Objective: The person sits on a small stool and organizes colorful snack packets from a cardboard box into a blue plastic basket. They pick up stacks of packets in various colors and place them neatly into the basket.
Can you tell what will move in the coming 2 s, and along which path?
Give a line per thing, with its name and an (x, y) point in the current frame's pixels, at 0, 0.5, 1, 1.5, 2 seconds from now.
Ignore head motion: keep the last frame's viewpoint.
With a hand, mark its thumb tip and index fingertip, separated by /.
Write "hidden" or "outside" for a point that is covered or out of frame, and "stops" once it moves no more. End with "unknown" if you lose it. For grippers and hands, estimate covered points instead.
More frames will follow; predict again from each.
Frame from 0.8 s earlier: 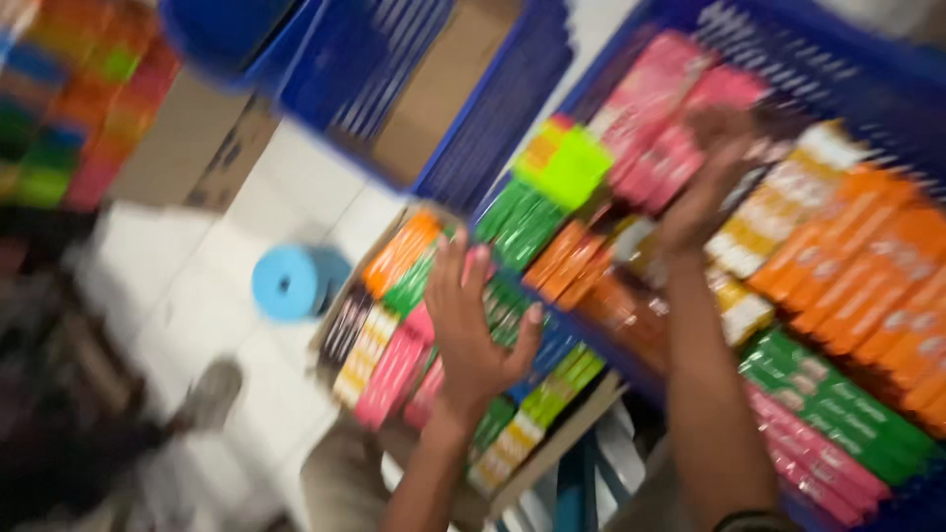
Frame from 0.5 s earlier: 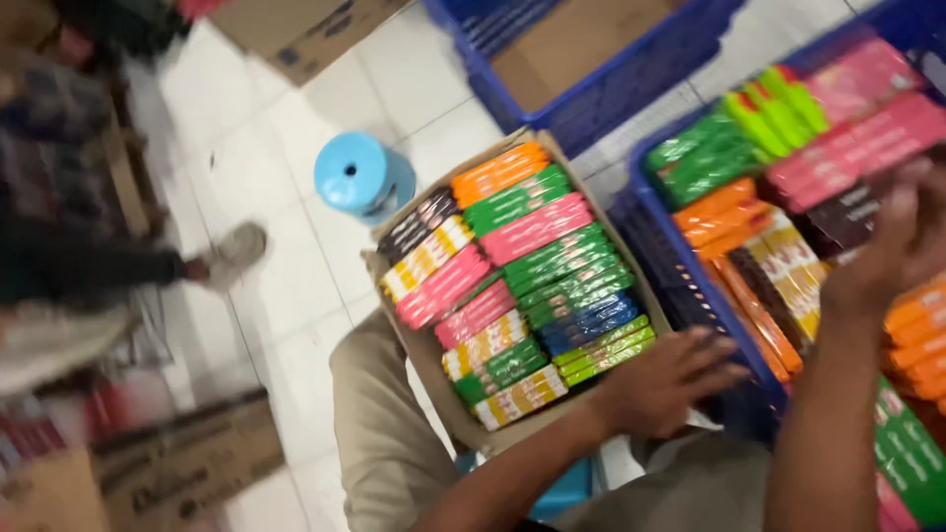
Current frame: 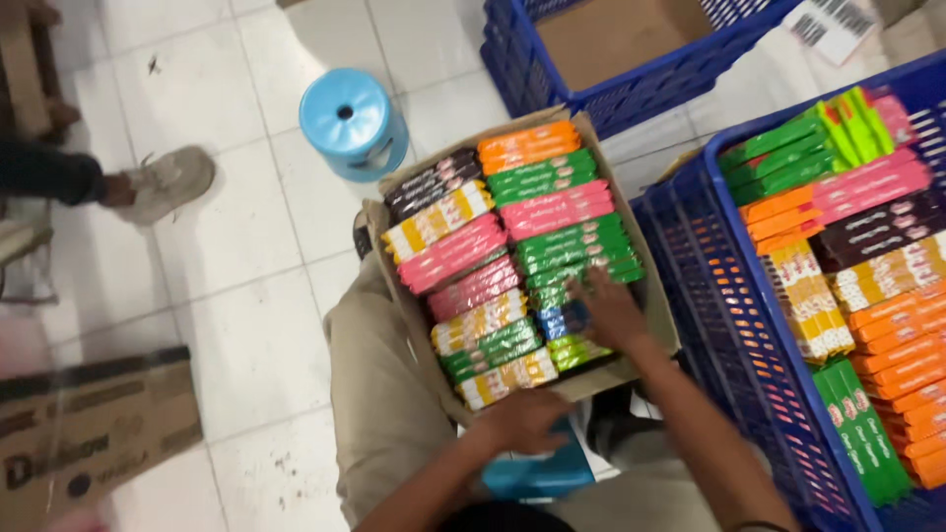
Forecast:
stack of green Tango wafer packets: (582, 278) (587, 284) (573, 301) (884, 380) (878, 436)
left hand: (571, 447)/(581, 411) (467, 405)/(465, 384) (469, 388)/(479, 362) (772, 296)/(774, 289) (806, 308)/(827, 301)
right hand: (588, 336)/(567, 280) (589, 297)/(578, 263) (595, 330)/(599, 288) (912, 449)/(935, 421) (891, 494)/(917, 441)

